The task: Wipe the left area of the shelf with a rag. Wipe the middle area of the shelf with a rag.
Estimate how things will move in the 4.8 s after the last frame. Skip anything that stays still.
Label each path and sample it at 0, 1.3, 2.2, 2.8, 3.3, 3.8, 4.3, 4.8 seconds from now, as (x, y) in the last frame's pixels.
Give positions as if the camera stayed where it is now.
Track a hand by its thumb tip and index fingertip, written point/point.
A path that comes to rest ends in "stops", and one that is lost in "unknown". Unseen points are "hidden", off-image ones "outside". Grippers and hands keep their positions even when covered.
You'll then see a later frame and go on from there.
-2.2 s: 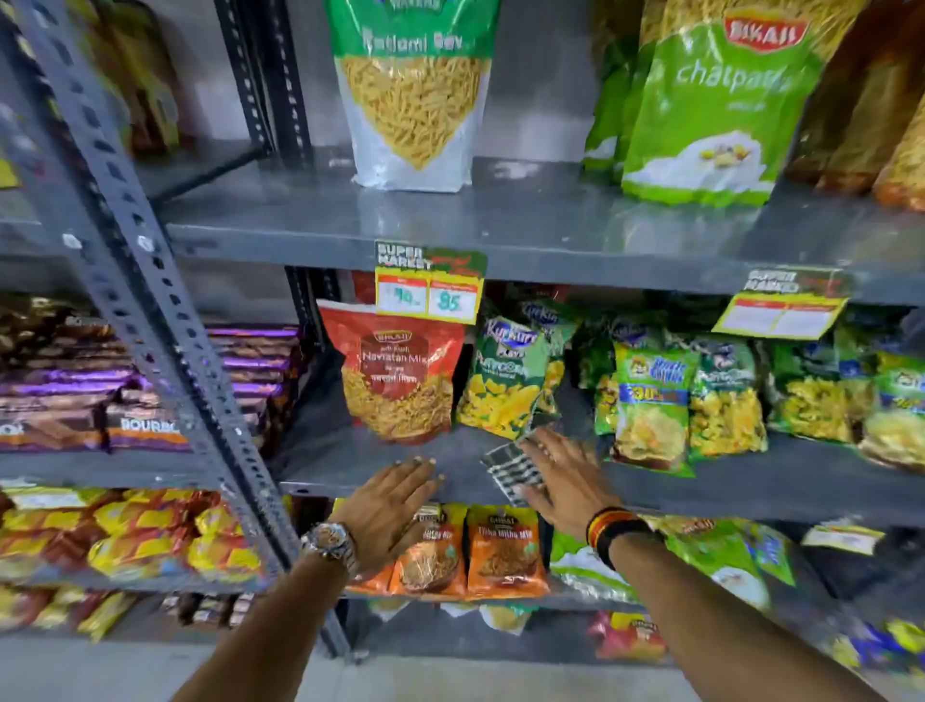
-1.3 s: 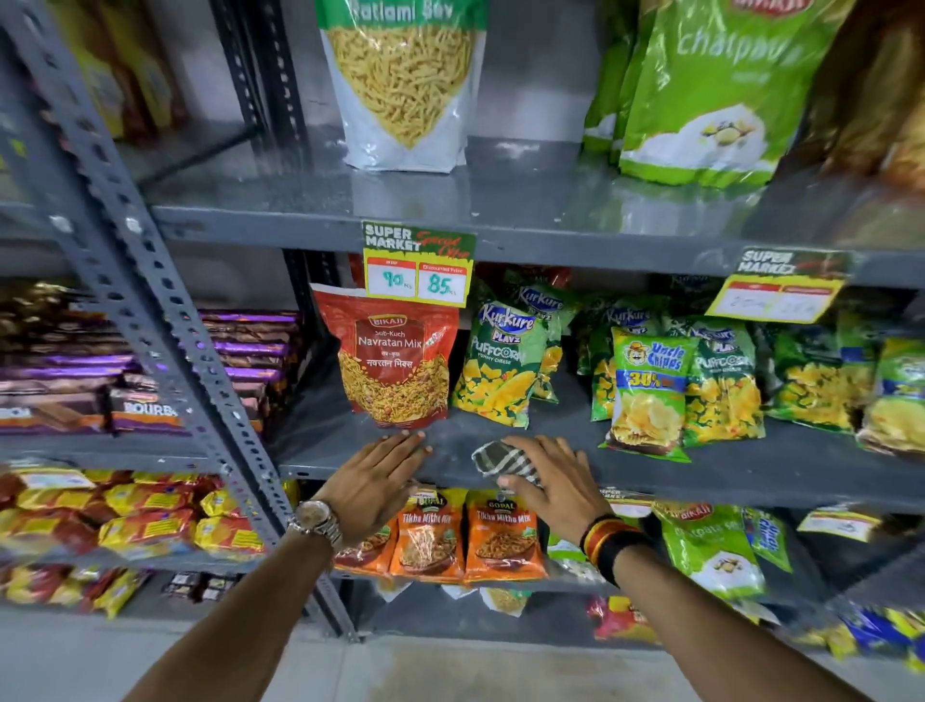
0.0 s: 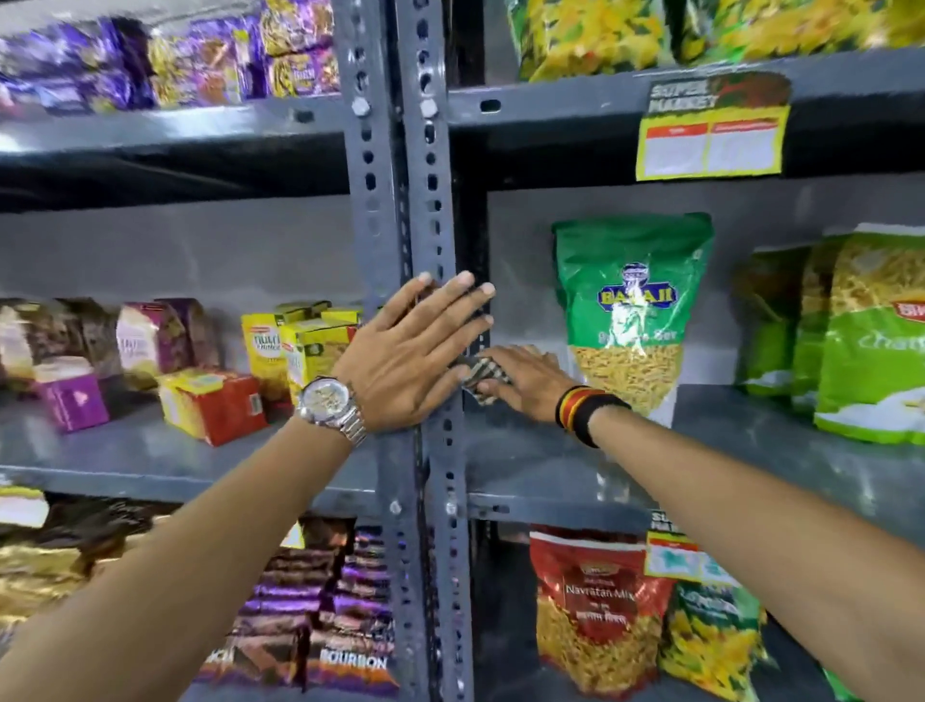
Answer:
checkered rag: (486, 375) (479, 400) (485, 399) (497, 443) (526, 445) (581, 448) (684, 436) (694, 464)
left hand: (468, 360)/(485, 303) (460, 351)/(476, 298) (460, 356)/(478, 303) (462, 357)/(472, 304) (467, 356)/(473, 302) (463, 360)/(469, 307) (637, 499)/(609, 450) (656, 507)/(622, 457)
right hand: (483, 382)/(483, 361) (481, 396)/(467, 391) (490, 387)/(476, 384) (502, 428)/(482, 420) (536, 436)/(516, 425) (594, 437)/(573, 429) (696, 422)/(670, 412) (704, 447)/(677, 443)

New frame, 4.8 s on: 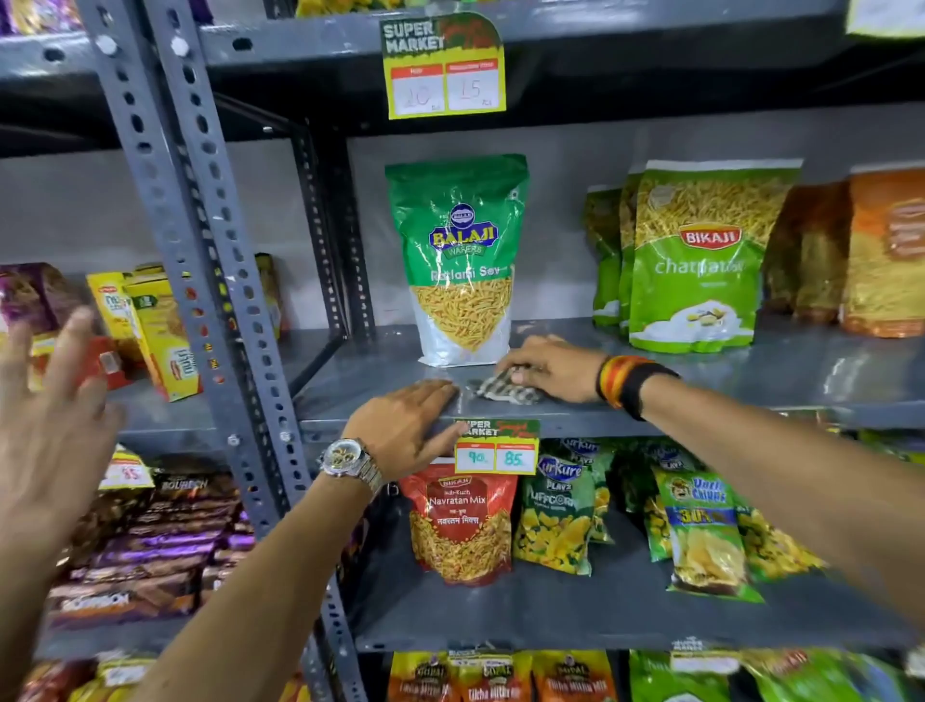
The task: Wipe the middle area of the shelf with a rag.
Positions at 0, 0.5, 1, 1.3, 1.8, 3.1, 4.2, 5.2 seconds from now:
checkered rag: (509, 388) (559, 395) (621, 405) (634, 349) (553, 321) (549, 343) (636, 393) (683, 355)
left hand: (463, 426)/(451, 388) (467, 422)/(456, 388) (538, 416)/(521, 383) (543, 416)/(532, 382) (544, 418)/(531, 382) (528, 411)/(521, 369) (533, 415)/(524, 374) (680, 410)/(644, 373)
right hand: (515, 372)/(499, 371) (573, 383)/(551, 385) (631, 388)/(608, 390) (645, 337)/(622, 333) (560, 309)/(548, 309) (541, 338)/(540, 340) (641, 387)/(620, 383) (695, 349)/(680, 343)

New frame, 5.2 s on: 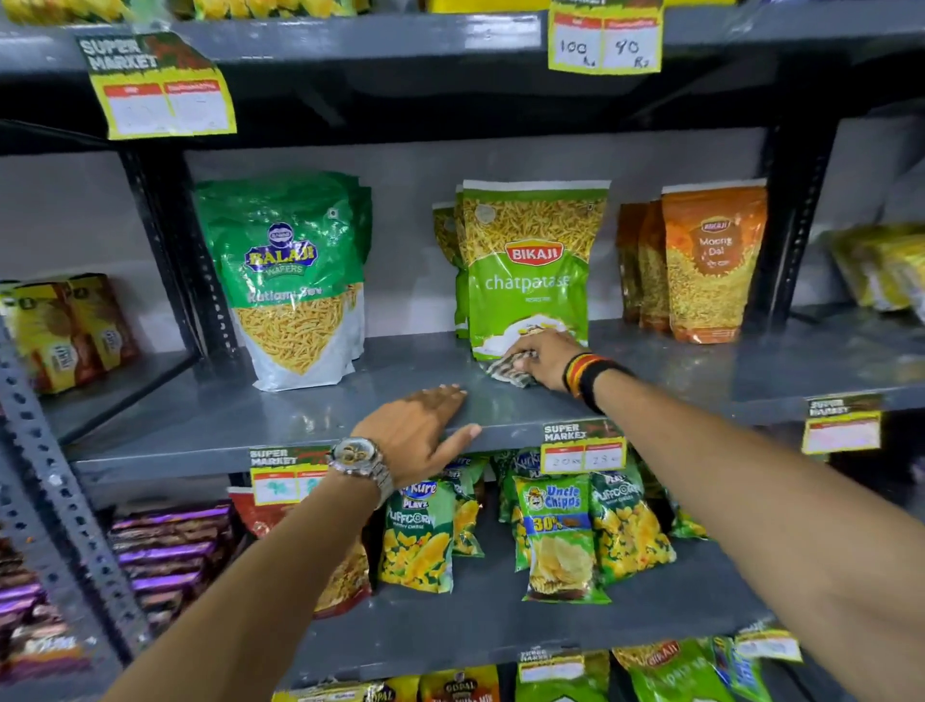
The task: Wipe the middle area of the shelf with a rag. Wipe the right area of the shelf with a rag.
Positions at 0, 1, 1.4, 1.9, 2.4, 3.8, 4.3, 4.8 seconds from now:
checkered rag: (510, 369) (596, 367) (554, 365) (625, 377) (668, 353) (713, 347) (615, 326) (583, 323)
left hand: (474, 427)/(462, 390) (484, 425)/(471, 385) (476, 425)/(466, 385) (547, 428)/(520, 390) (607, 420)/(583, 382) (631, 420)/(606, 377) (644, 416)/(627, 372) (645, 413)/(621, 369)
right hand: (518, 363)/(509, 357) (589, 361)/(575, 359) (560, 357)/(549, 354) (626, 365)/(610, 362) (675, 344)/(655, 340) (723, 337)/(701, 333) (620, 313)/(605, 311) (590, 318)/(575, 319)

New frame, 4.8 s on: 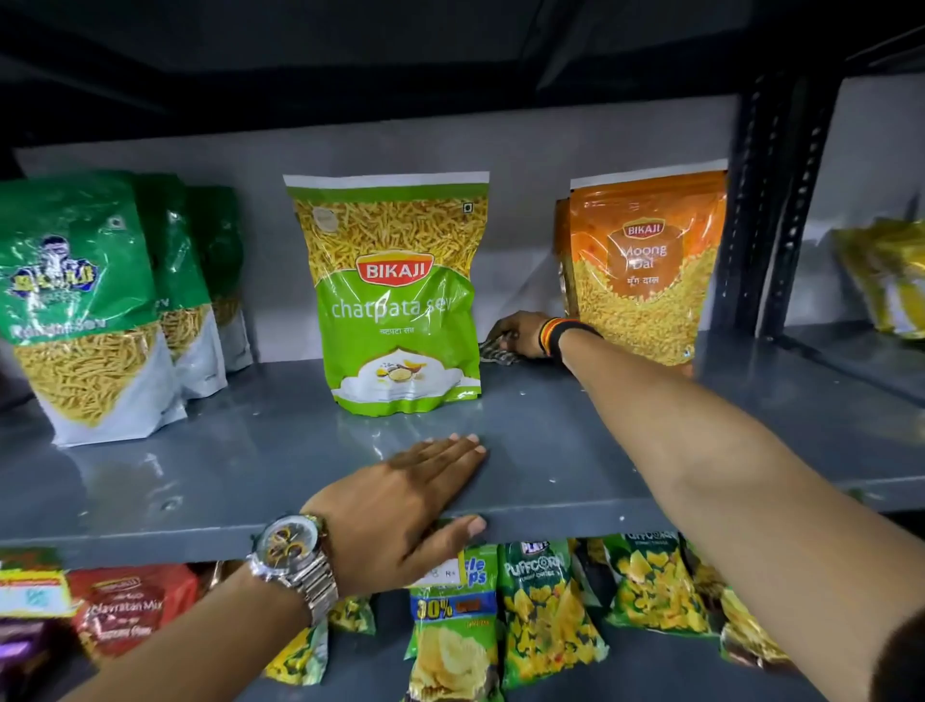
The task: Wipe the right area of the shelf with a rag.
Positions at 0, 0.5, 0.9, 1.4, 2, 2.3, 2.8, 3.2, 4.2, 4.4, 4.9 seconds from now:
checkered rag: (499, 350) (512, 373) (585, 381) (621, 451) (701, 409) (671, 391) (710, 430) (744, 422) (744, 332) (721, 337) (736, 362)
left hand: (479, 516)/(479, 437) (477, 512)/(483, 436) (476, 515)/(479, 440) (475, 514)/(480, 441) (497, 521)/(488, 441) (630, 511)/(600, 440) (651, 507)/(614, 432) (645, 505)/(611, 434) (784, 499)/(759, 422) (778, 496)/(757, 418) (772, 487)/(747, 416)
right hand: (507, 345)/(491, 345) (529, 365)/(504, 367) (581, 370)/(555, 365) (626, 436)/(595, 433) (721, 393)/(685, 389) (687, 376)/(661, 369) (731, 415)/(696, 412) (770, 414)/(731, 408) (767, 323)/(741, 322) (746, 328)/(716, 332) (735, 367)/(721, 354)

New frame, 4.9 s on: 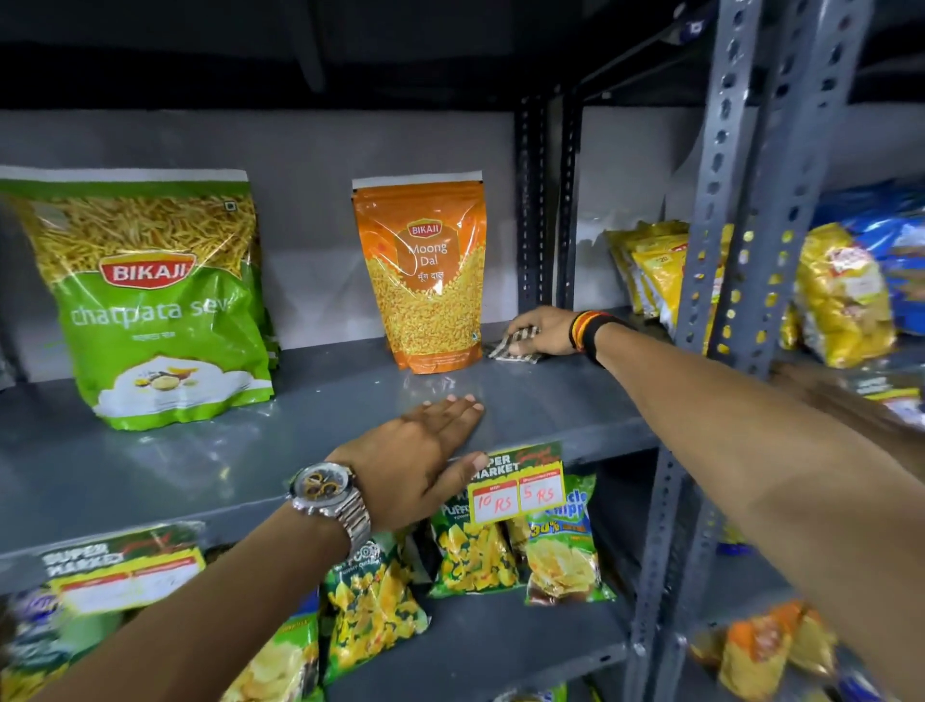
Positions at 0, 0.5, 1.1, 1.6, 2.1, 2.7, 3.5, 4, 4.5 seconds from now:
checkered rag: (515, 346) (581, 376) (503, 434) (542, 405) (514, 366) (509, 361) (518, 627) (468, 640) (472, 642)
left hand: (483, 453)/(482, 393) (459, 470)/(455, 405) (366, 488)/(377, 417) (365, 485)/(375, 418) (366, 495)/(381, 421) (368, 488)/(378, 419) (376, 623)/(397, 534) outside/(420, 670) outside/(410, 669)
right hand: (511, 350)/(506, 340) (587, 366)/(574, 360) (511, 419)/(487, 412) (544, 394)/(521, 385) (520, 351)/(503, 353) (514, 345)/(490, 354) (538, 600)/(501, 577) (484, 618)/(459, 608) (467, 673)/(458, 621)

